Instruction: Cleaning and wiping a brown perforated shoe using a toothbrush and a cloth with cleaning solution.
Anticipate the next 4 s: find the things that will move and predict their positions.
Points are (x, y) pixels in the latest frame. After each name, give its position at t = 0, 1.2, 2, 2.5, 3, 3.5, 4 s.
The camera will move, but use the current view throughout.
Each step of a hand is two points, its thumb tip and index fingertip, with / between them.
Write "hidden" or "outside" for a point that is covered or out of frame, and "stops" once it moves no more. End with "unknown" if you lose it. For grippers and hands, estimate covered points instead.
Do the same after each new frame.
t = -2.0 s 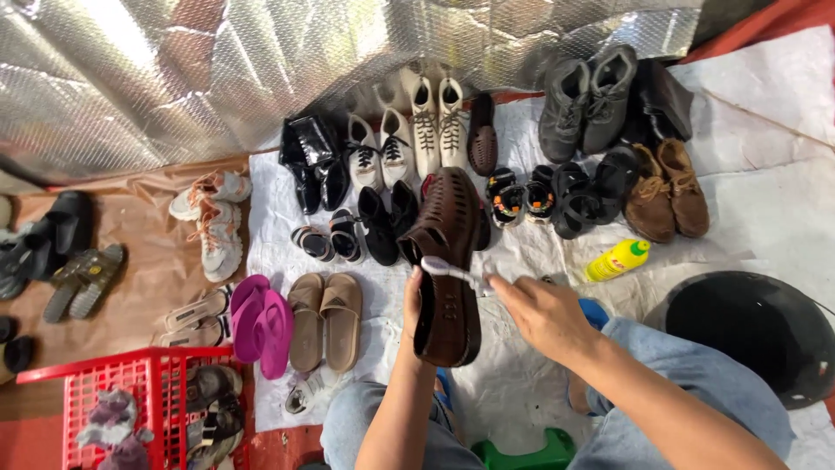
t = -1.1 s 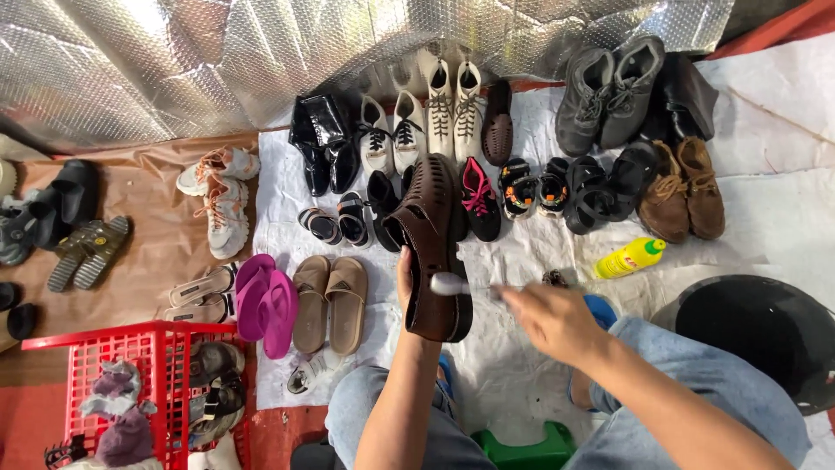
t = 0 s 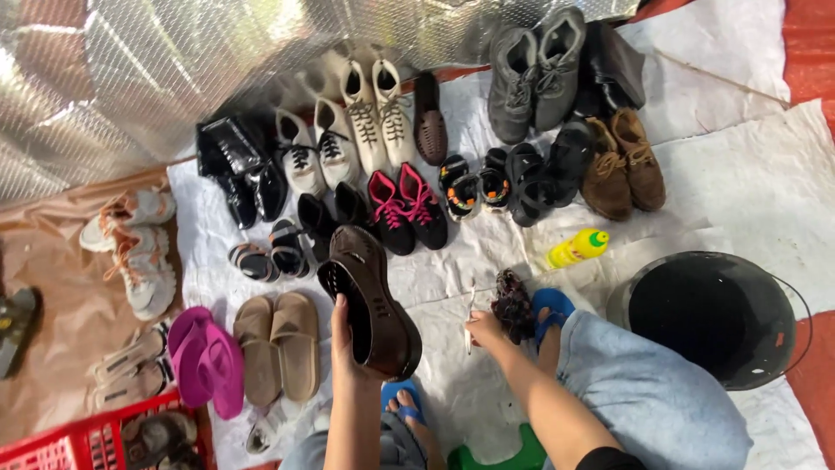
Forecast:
brown perforated shoe: (369, 300) (414, 287) (409, 263) (401, 257) (461, 246) (520, 233) (503, 232)
dark multicolored rag: (513, 305) (503, 257) (417, 293) (462, 335) (479, 225) (574, 147) (542, 149)
left hand: (341, 299)/(363, 281) (409, 288)/(368, 265) (391, 270)/(427, 253) (386, 260)/(361, 234) (479, 273)/(421, 216) (518, 278)/(478, 225) (517, 267)/(463, 214)
right hand: (467, 324)/(462, 323) (515, 256)/(519, 260) (420, 309)/(420, 297) (480, 348)/(482, 345) (443, 241)/(473, 224) (566, 147)/(575, 140) (510, 180)/(559, 143)

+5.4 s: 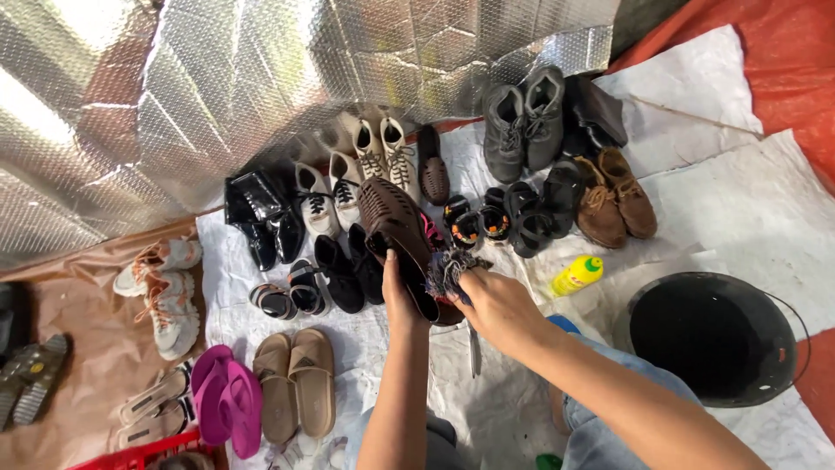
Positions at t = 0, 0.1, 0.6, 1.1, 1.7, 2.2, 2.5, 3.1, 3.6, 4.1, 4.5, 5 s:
brown perforated shoe: (406, 248) (402, 250) (461, 264) (449, 251) (387, 244) (380, 260) (380, 267) (421, 270) (370, 269) (471, 301) (486, 294) (436, 282)
dark multicolored rag: (451, 272) (451, 275) (486, 228) (476, 232) (452, 256) (445, 265) (453, 276) (434, 255) (439, 301) (464, 233) (506, 207) (466, 234)
left hand: (392, 244)/(403, 235) (392, 243)/(402, 237) (457, 242)/(441, 250) (438, 235)/(441, 230) (400, 251)/(364, 251) (330, 264)/(358, 235) (330, 250)/(366, 226) (398, 245)/(433, 229) (305, 253)/(342, 225) (453, 268)/(459, 249) (464, 273)/(477, 260) (369, 263)/(423, 235)
right hand: (457, 297)/(466, 293) (457, 303)/(467, 299) (490, 243)/(487, 218) (475, 249)/(478, 242) (430, 307)/(452, 268) (435, 302)/(455, 290) (443, 311)/(467, 291) (440, 290)/(439, 294) (470, 315)/(460, 326) (459, 269)/(447, 256) (519, 213)/(512, 202) (480, 247)/(465, 230)

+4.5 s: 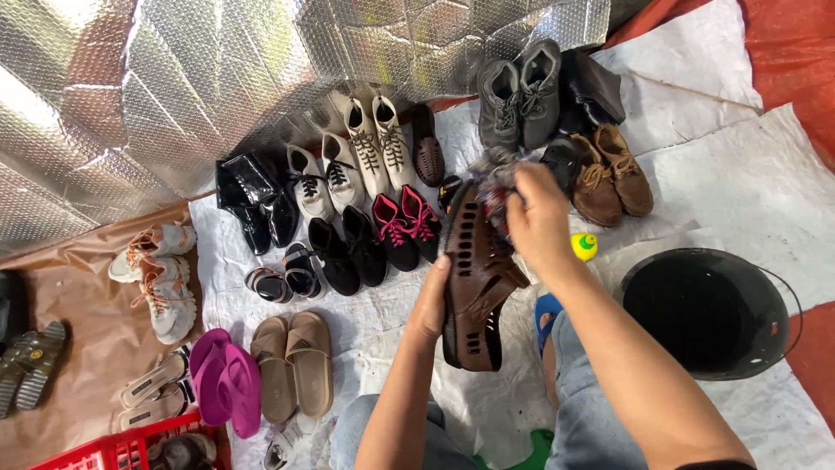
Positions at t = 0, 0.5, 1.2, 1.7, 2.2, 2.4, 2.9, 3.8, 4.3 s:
brown perforated shoe: (478, 274) (426, 262) (342, 255) (367, 263) (415, 259) (412, 262) (406, 254) stops
dark multicolored rag: (497, 185) (457, 213) (414, 267) (457, 248) (455, 235) (466, 239) (463, 277) (468, 305) (473, 308)
left hand: (454, 253)/(469, 240) (358, 244)/(413, 215) (315, 253)/(337, 227) (295, 273)/(329, 233) (354, 232)/(400, 217) (352, 230)/(397, 217) (355, 236)/(398, 220) (360, 250)/(392, 227) (368, 259)/(392, 238)
right hand: (510, 191)/(503, 180) (472, 227)/(456, 209) (409, 305)/(414, 284) (465, 245)/(457, 227) (452, 266)/(466, 255) (473, 264)/(479, 259) (468, 261)/(466, 250) (458, 273)/(454, 254) (453, 298)/(441, 278)

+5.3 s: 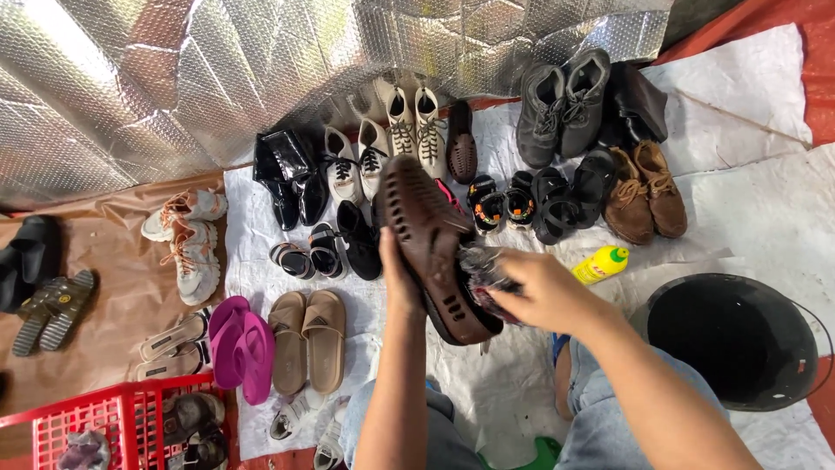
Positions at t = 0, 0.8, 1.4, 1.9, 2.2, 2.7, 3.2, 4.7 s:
brown perforated shoe: (433, 248) (414, 241) (475, 267) (446, 264) (447, 263) (410, 249) (402, 246) hidden
dark multicolored rag: (487, 277) (506, 263) (552, 217) (489, 259) (474, 268) (484, 285) (516, 269) (528, 292)
light gray and purple cloth: (83, 450) (83, 450) (83, 450) (83, 450) (83, 450) (83, 450) (83, 450) (46, 462)
left hand: (384, 214)/(423, 208) (381, 227)/(397, 227) (432, 235)/(462, 235) (397, 217)/(441, 215) (401, 223)/(435, 223) (362, 231)/(393, 212) (349, 229)/(384, 212) (118, 433)/(55, 441)
right hand: (492, 298)/(494, 289) (502, 288)/(509, 283) (549, 212)/(562, 208) (510, 283)/(492, 270) (496, 266)/(475, 264) (490, 295)/(485, 286) (501, 278)/(503, 262) unknown

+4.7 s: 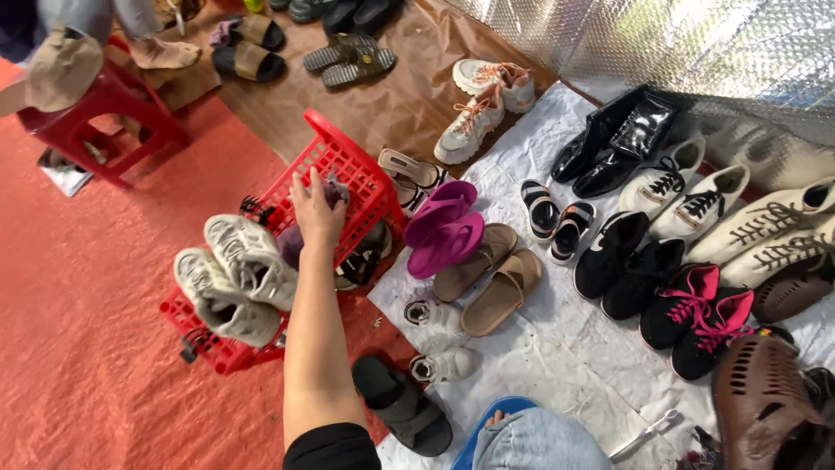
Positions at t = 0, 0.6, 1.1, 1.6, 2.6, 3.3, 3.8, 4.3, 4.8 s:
light gray and purple cloth: (329, 195) (414, 204) hidden hidden outside outside hidden outside outside
left hand: (342, 206)/(315, 171) (417, 202)/(412, 193) outside outside outside outside outside outside outside

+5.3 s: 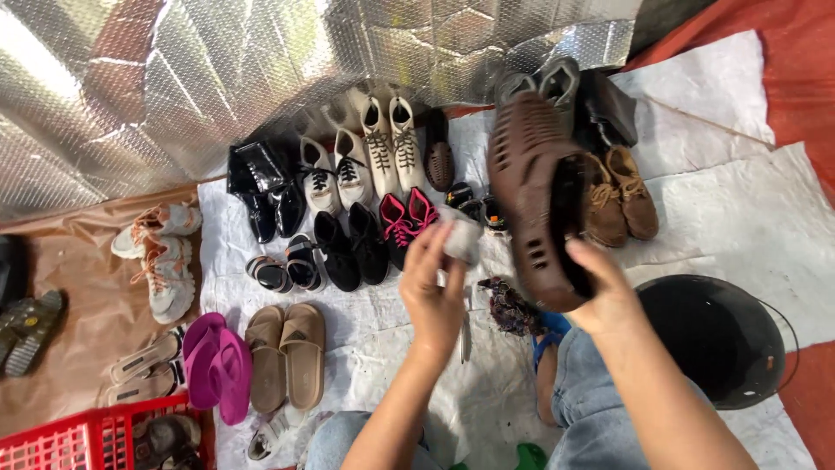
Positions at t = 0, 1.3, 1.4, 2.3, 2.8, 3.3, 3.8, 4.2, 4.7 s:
brown perforated shoe: (540, 198) (521, 192) (526, 196) (568, 178) (532, 178) (454, 260) (461, 227) (485, 194) (512, 170)
light gray and purple cloth: (458, 238) (505, 263) (505, 266) (543, 306) (535, 291) (416, 236) (488, 254) (507, 273) (544, 280)
left hand: (466, 255)/(458, 231) (494, 281)/(503, 254) (493, 286)/(504, 260) (557, 317)/(569, 307) (536, 301)/(552, 287) (406, 240)/(406, 229) (479, 261)/(481, 243) (508, 293)/(514, 269) (537, 302)/(546, 279)
right hand: (568, 242)/(552, 232) (555, 251)/(536, 231) (579, 238)/(534, 220) (596, 235)/(590, 207) (574, 249)/(568, 218) (502, 303)/(488, 273) (514, 285)/(505, 259) (544, 261)/(535, 232) (560, 255)/(552, 226)

